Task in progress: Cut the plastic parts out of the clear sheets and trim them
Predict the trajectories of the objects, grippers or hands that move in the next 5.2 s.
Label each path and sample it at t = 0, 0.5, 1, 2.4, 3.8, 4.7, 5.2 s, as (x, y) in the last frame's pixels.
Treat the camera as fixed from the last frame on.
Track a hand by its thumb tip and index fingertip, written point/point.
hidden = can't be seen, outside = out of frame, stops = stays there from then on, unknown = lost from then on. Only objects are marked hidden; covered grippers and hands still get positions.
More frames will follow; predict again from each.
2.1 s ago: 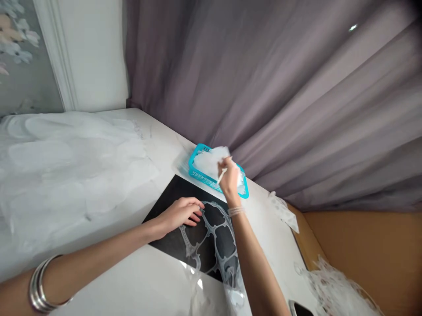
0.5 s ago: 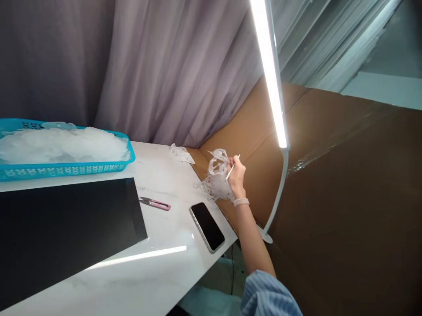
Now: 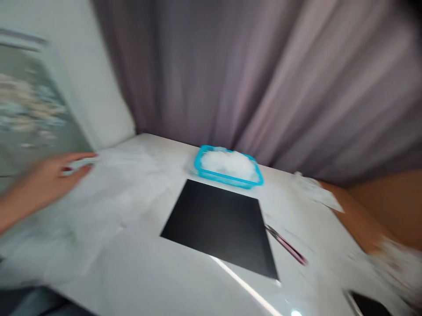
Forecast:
white pen knife: (385, 245) (265, 215) (179, 193) (395, 269) (294, 211) (251, 206) (242, 222)
clear sheet of molded parts: hidden (107, 188) (100, 170) (224, 215) (210, 219) (202, 224) (202, 223)

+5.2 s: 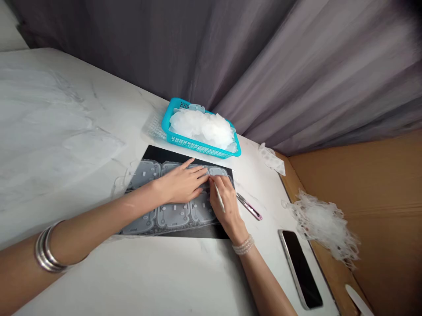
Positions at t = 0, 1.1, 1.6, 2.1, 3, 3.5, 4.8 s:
white pen knife: (219, 196) (281, 209) (255, 194) (255, 188) (269, 200) (247, 217) (275, 200)
clear sheet of molded parts: (175, 198) (179, 197) (184, 199) (179, 204) (185, 203) stops
translucent plastic part: (218, 173) (218, 180) (210, 189) (202, 165) (211, 179) (204, 177) (198, 162)
left hand: (203, 188)/(209, 178) (228, 171)/(230, 186) (227, 188)/(217, 197) (211, 155)/(217, 156) (217, 167)/(228, 171) (206, 155)/(220, 169) (203, 152)/(210, 148)
right hand: (213, 183)/(205, 180) (244, 191)/(233, 184) (230, 177)/(244, 187) (244, 174)/(254, 185) (236, 182)/(252, 193) (225, 185)/(240, 201) (252, 175)/(260, 192)

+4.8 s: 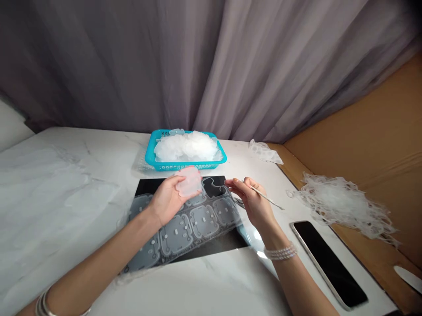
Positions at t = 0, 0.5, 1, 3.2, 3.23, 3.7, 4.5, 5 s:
white pen knife: (264, 196) (271, 184) (256, 226) (319, 228) (317, 231) (268, 219) (266, 220) (256, 224)
clear sheet of molded parts: (178, 224) (178, 224) (173, 219) (167, 220) (169, 221) (171, 220) (170, 215) (169, 216)
translucent plastic part: (189, 181) (181, 141) hidden hidden hidden hidden hidden hidden
translucent plastic part: (225, 212) (225, 212) (225, 212) (264, 206) (260, 205) (211, 223) (196, 219) (199, 229)
left hand: (184, 172)/(192, 165) (188, 156)/(188, 140) (206, 228)/(219, 218) (211, 224)/(220, 221) (214, 221)/(221, 220) (222, 215)/(223, 217) (187, 202)/(202, 199) (184, 204)/(202, 206)
right hand: (235, 178)/(249, 192) (256, 168)/(252, 180) (229, 209)/(223, 207) (294, 205)/(285, 199) (287, 207)/(278, 200) (240, 199)/(250, 213) (235, 199)/(252, 211) (212, 218)/(234, 219)

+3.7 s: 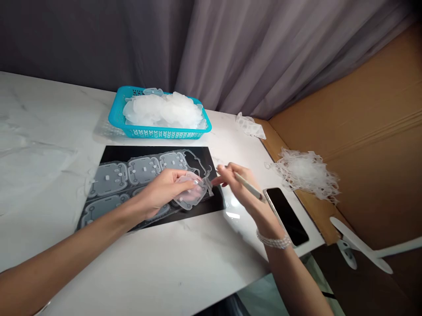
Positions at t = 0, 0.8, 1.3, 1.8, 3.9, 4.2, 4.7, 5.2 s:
white pen knife: (245, 183) (244, 185) (233, 188) (235, 188) (181, 121) (204, 158) (182, 166) (178, 177)
clear sheet of molded parts: (142, 187) (142, 183) (141, 184) (141, 184) (138, 193) (147, 191) (147, 193) (141, 196)
translucent plastic part: (190, 190) (174, 187) (177, 197) (180, 193) (174, 106) hidden hidden hidden
left hand: (200, 181)/(202, 184) (162, 169)/(180, 167) (158, 171)/(181, 174) (158, 171)/(183, 176) (168, 195)/(183, 193) (161, 191)/(164, 175) (158, 193)/(158, 178) (150, 191)/(156, 180)
right hand: (221, 165)/(229, 179) (215, 166)/(231, 177) (190, 185)/(213, 185) (193, 182)/(215, 184) (171, 106)/(178, 111) (183, 141)/(178, 144) (156, 166)/(154, 166) (152, 172)/(149, 177)

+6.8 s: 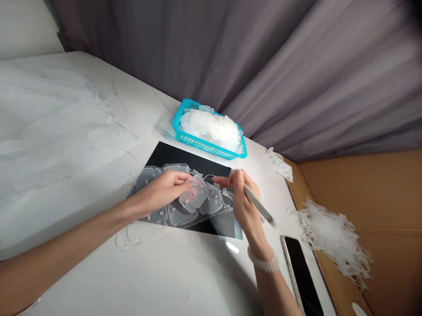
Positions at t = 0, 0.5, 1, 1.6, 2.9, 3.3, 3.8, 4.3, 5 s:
white pen knife: (255, 200) (229, 178) (238, 175) (240, 185) (249, 190) (245, 204) (268, 214) (235, 215) (232, 252)
clear sheet of molded parts: (179, 202) (182, 200) (185, 201) (187, 208) (190, 206) (197, 206) (197, 206) (181, 196) (175, 195)
translucent plastic part: (194, 193) (191, 182) (191, 179) (191, 191) (195, 186) (199, 182) (201, 171) stops
left hand: (198, 183)/(202, 186) (193, 176)/(194, 177) (194, 172)/(193, 171) (207, 186)/(200, 189) (199, 174)/(206, 176) (209, 171)/(213, 173) (205, 161)/(213, 149) (187, 211)/(199, 203) (183, 213)/(196, 202)
right hand: (229, 172)/(221, 182) (215, 168)/(226, 174) (219, 165)/(231, 171) (210, 177)/(231, 176) (220, 174)/(241, 176) (220, 195)/(239, 196) (260, 191)/(247, 193) (212, 200)/(208, 195) (209, 219)/(201, 217)

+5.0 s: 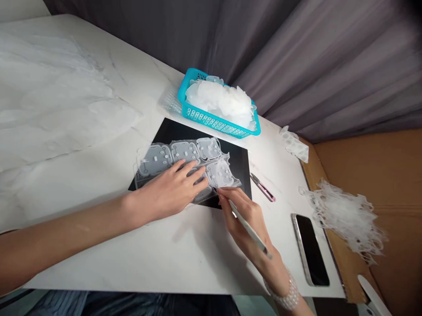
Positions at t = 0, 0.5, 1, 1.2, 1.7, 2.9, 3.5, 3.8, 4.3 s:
white pen knife: (244, 224) (213, 212) (247, 181) (310, 183) (342, 269) (277, 194) (277, 192) (278, 193) (285, 214)
clear sheet of molded parts: (185, 169) (183, 164) (182, 161) (186, 168) (195, 172) stops
translucent plastic part: (220, 175) (220, 175) (225, 166) (268, 168) (226, 195) (218, 177) (220, 178) (221, 178) (214, 176)
right hand: (220, 194)/(212, 192) (208, 183)/(201, 172) (233, 169)/(224, 165) (284, 164)/(275, 163) (281, 222)/(228, 190) (240, 167)/(258, 180) (235, 174)/(255, 182) (237, 173)/(257, 183) (246, 174)/(266, 199)

